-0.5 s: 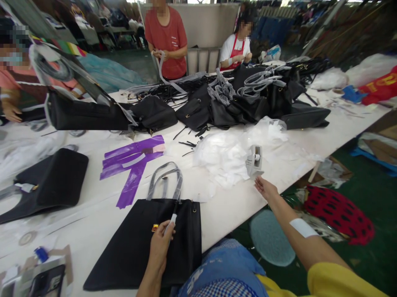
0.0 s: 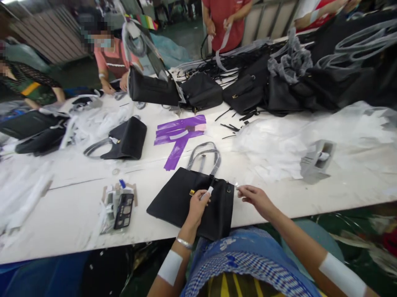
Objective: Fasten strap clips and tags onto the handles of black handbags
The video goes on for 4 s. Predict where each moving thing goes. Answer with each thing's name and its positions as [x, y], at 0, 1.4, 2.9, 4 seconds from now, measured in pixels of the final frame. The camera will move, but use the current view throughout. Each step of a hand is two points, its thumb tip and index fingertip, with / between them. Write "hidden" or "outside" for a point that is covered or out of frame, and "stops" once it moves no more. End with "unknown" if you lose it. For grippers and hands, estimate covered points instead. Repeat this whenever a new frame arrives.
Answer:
small piece of clear tape: [236, 186] [211, 194] hidden hidden
left hand: [211, 193]/[210, 193] [211, 198]/[211, 202] [172, 212]/[150, 209] unknown
right hand: [243, 188]/[240, 189] [209, 195]/[210, 196] [229, 202]/[229, 203] [227, 201]/[221, 193]

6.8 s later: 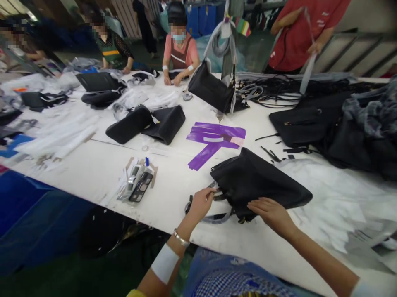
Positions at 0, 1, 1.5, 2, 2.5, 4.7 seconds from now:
black handbag with wrapped handles: [257, 183] [251, 199] [252, 198] [252, 204] [266, 204] [263, 190]
left hand: [213, 194]/[218, 190] [228, 229]/[233, 228] [190, 212]/[187, 205] [195, 200]/[194, 192] [232, 225]/[234, 228] [233, 228]/[223, 230]
right hand: [262, 208]/[247, 206] [235, 219]/[232, 217] [244, 221]/[241, 216] [240, 231]/[236, 223] [229, 239]/[226, 243] unknown

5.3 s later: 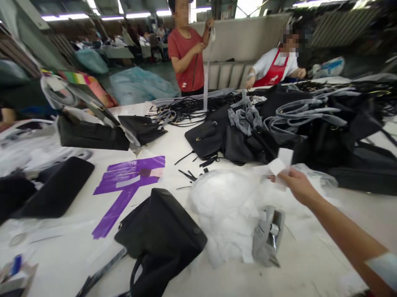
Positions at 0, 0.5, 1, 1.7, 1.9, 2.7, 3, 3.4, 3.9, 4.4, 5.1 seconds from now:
black handbag with wrapped handles: [169, 236] [170, 239] [156, 244] [126, 269] [129, 262] [117, 273] [131, 266] [117, 282] [116, 283] [126, 273] [130, 270]
white wrapping paper strip: hidden [155, 214] [88, 254] stops

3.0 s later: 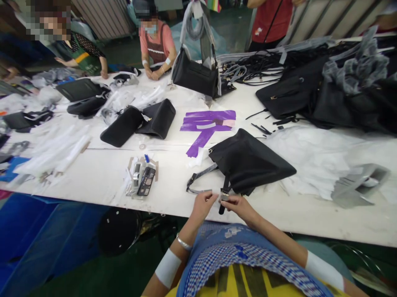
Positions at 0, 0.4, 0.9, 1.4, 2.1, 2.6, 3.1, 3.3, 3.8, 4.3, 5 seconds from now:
white wrapping paper strip: [214, 199] [210, 213] [215, 218] [219, 212] [219, 218] [220, 218] [215, 218] [215, 216] [214, 210] [213, 206] [213, 204]
left hand: [218, 195]/[218, 194] [219, 207]/[216, 207] [223, 211]/[221, 209] [225, 208]/[225, 206] [224, 206]/[225, 206] [226, 205]/[226, 204] [223, 200]/[224, 201] [222, 200]/[223, 201] [220, 198]/[222, 197] [220, 194]/[222, 195] [220, 185]/[222, 188]
right hand: [222, 202]/[220, 204] [234, 196]/[230, 193] [230, 194]/[228, 191] [229, 197]/[226, 195] [228, 192]/[226, 196] [228, 188]/[226, 192] [226, 189]/[225, 191] [225, 190]/[223, 190] [223, 188]/[222, 188] [221, 186]/[222, 188] [221, 180]/[220, 184]

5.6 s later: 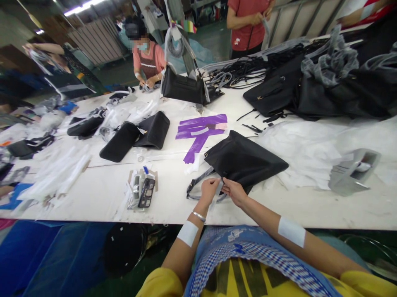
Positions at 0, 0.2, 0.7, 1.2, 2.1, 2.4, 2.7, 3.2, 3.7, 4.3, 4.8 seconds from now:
white wrapping paper strip: [219, 187] [219, 190] [219, 197] [217, 194] [222, 182] [221, 182] [225, 184] [233, 184] [224, 182] [225, 181] [240, 184]
left hand: [220, 179]/[221, 183] [219, 179]/[219, 177] [218, 201]/[220, 199] [208, 196]/[216, 199] [209, 210]/[214, 220] [209, 210]/[215, 221] [205, 204]/[209, 207] [190, 189]/[189, 187] [182, 196]/[185, 196] [189, 186]/[192, 187] [204, 175]/[206, 175]
right hand: [222, 178]/[220, 180] [221, 181]/[220, 181] [219, 184]/[220, 184] [220, 179]/[221, 181] [220, 173]/[221, 174] [219, 190]/[216, 194] [221, 201]/[222, 205] [241, 201]/[240, 202] [218, 206]/[213, 201] [207, 207]/[207, 201] [227, 209]/[231, 209]

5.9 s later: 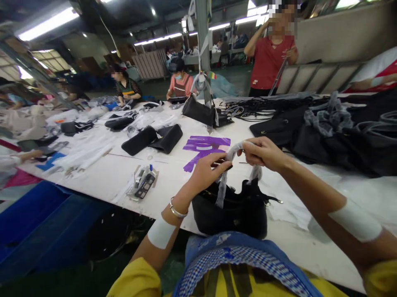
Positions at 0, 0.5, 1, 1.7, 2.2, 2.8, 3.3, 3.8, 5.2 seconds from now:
black handbag with wrapped handles: [231, 211] [243, 206] [246, 206] [250, 204] [251, 202] [238, 200] [222, 194] [189, 195] [204, 189]
white wrapping paper strip: [221, 191] [215, 180] [215, 176] [215, 180] [215, 178] [207, 190] hidden hidden hidden
left hand: [231, 163]/[232, 155] [227, 159]/[227, 159] [227, 154]/[225, 156] [229, 157]/[227, 159] [227, 162]/[224, 159] [212, 171]/[211, 167] [181, 193]/[182, 196] [112, 184]/[127, 192] [193, 156]/[194, 160]
right hand: [243, 144]/[239, 156] [242, 134]/[240, 145] [254, 153]/[251, 135] [252, 159]/[250, 146] [260, 154]/[252, 147] [250, 206]/[262, 181] [246, 203]/[250, 200] [224, 214]/[228, 210] [198, 203]/[201, 192]

